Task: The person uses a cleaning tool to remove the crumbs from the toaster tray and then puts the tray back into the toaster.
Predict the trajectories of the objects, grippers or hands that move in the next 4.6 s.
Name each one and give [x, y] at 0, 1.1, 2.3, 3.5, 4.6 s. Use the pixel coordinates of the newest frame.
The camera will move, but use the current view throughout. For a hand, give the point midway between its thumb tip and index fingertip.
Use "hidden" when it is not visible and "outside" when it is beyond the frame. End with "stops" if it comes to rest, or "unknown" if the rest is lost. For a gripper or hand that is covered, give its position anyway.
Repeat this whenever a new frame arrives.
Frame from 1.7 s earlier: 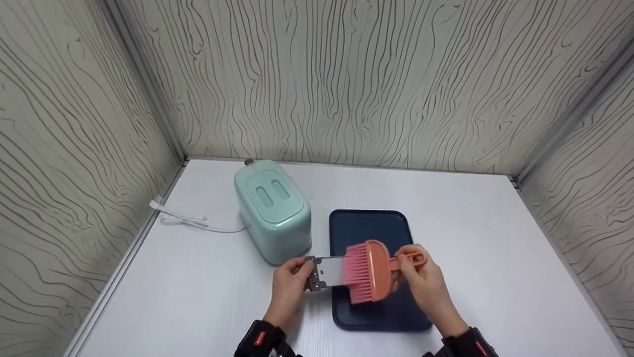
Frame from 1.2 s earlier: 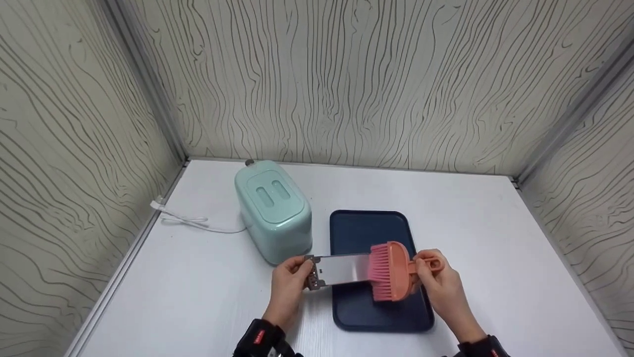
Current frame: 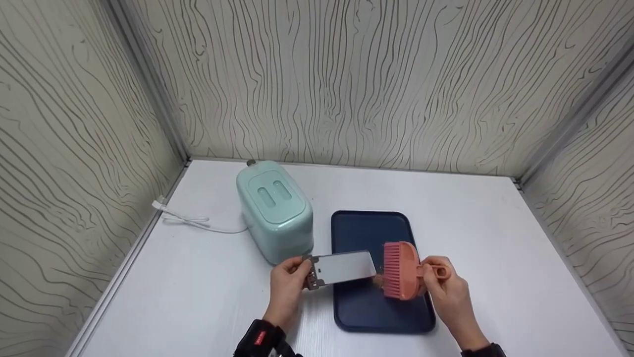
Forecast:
orange hand brush with pink bristles: [407, 270] [397, 245] [396, 263] [404, 271] [422, 245]
right hand: [431, 272] [427, 249] [431, 262] [438, 265] [455, 248]

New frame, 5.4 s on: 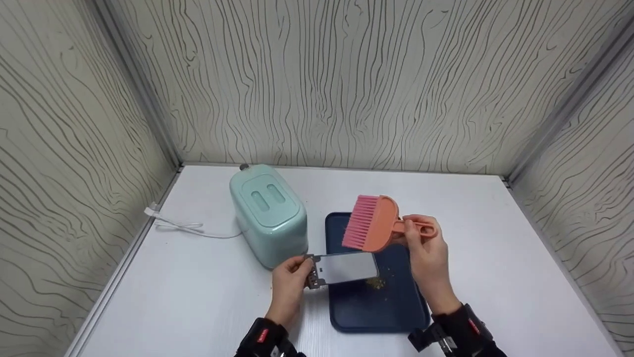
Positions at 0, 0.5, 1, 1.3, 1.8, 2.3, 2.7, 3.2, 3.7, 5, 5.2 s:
orange hand brush with pink bristles: [379, 224] [357, 233] [353, 243] [354, 243] [373, 243] [394, 244] [397, 246] [405, 246] [411, 243] [364, 244] [354, 246]
right hand: [414, 229] [389, 234] [380, 244] [382, 246] [400, 246] [419, 248] [423, 250] [431, 252] [437, 251] [394, 250] [384, 251]

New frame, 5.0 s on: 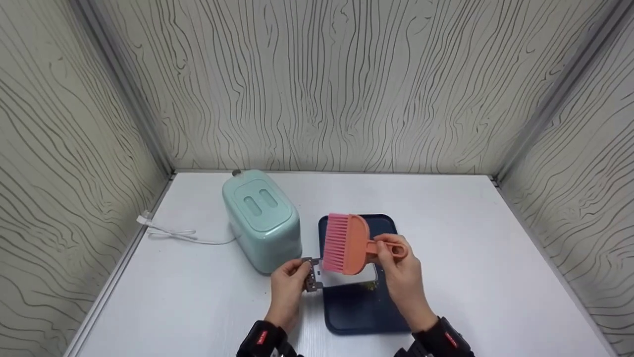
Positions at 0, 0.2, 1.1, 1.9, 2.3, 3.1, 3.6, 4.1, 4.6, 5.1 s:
orange hand brush with pink bristles: [356, 245] [346, 247] [364, 257] [387, 254] [391, 253] [397, 249] [394, 241] [367, 249] [346, 264] [350, 270]
metal toaster crumb tray: [343, 278] [342, 280] [328, 273] [332, 272] [330, 271] [333, 270] [335, 273] [334, 273] [311, 277] [312, 278]
right hand: [385, 250] [376, 252] [391, 257] [411, 255] [413, 255] [417, 254] [418, 252] [397, 254] [376, 261] [379, 262]

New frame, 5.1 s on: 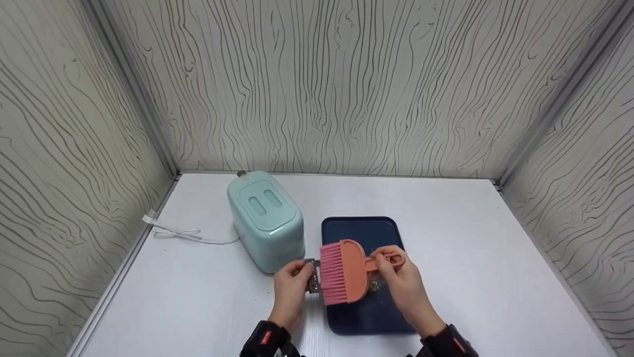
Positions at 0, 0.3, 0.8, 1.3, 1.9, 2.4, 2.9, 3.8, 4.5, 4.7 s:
orange hand brush with pink bristles: [353, 270] [364, 268] [386, 265] [392, 265] [401, 258] [398, 248] [389, 250] [392, 262] [399, 260] [411, 251]
metal toaster crumb tray: [315, 278] [326, 274] [337, 272] [336, 270] [336, 268] [335, 268] [336, 269] [336, 268] stops
right hand: [382, 262] [391, 262] [411, 261] [414, 264] [424, 261] [426, 252] [415, 255] [419, 260] [429, 259] [442, 256]

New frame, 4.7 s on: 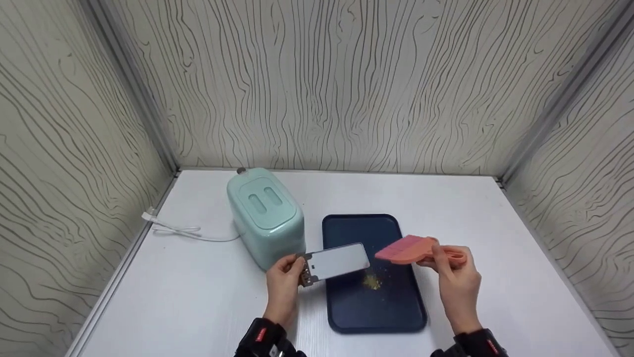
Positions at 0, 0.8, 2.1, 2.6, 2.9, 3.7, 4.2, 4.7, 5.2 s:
orange hand brush with pink bristles: [414, 251] [452, 257] [452, 265] stops
metal toaster crumb tray: [336, 263] [337, 263] [338, 260] [341, 251] [342, 246] [347, 234] [349, 234] [340, 240] [337, 249]
left hand: [311, 266] [312, 266] [314, 266] [319, 263] [324, 265] [339, 270] [343, 273] [352, 286] [350, 291]
right hand: [444, 255] [475, 269] [471, 296] [453, 272] [414, 268] [355, 282] [358, 280] [367, 271] [369, 274]

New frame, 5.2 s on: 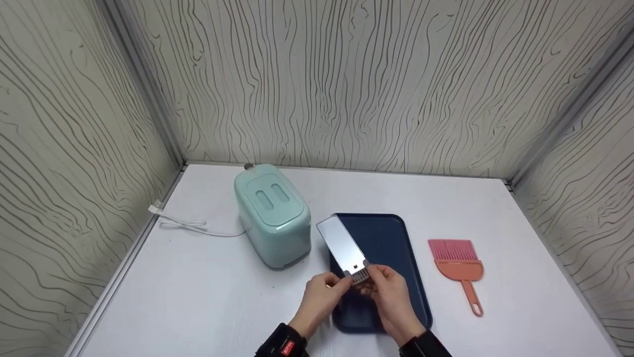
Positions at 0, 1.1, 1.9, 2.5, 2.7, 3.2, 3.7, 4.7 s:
metal toaster crumb tray: [343, 248] [325, 282] [313, 284] [311, 282] [310, 281] [306, 278] [304, 277] [300, 273]
left hand: [355, 291] [277, 203] [273, 202] stops
right hand: [375, 274] [358, 300] [345, 305] [340, 302] [339, 301] [332, 298] [329, 294] [321, 287]

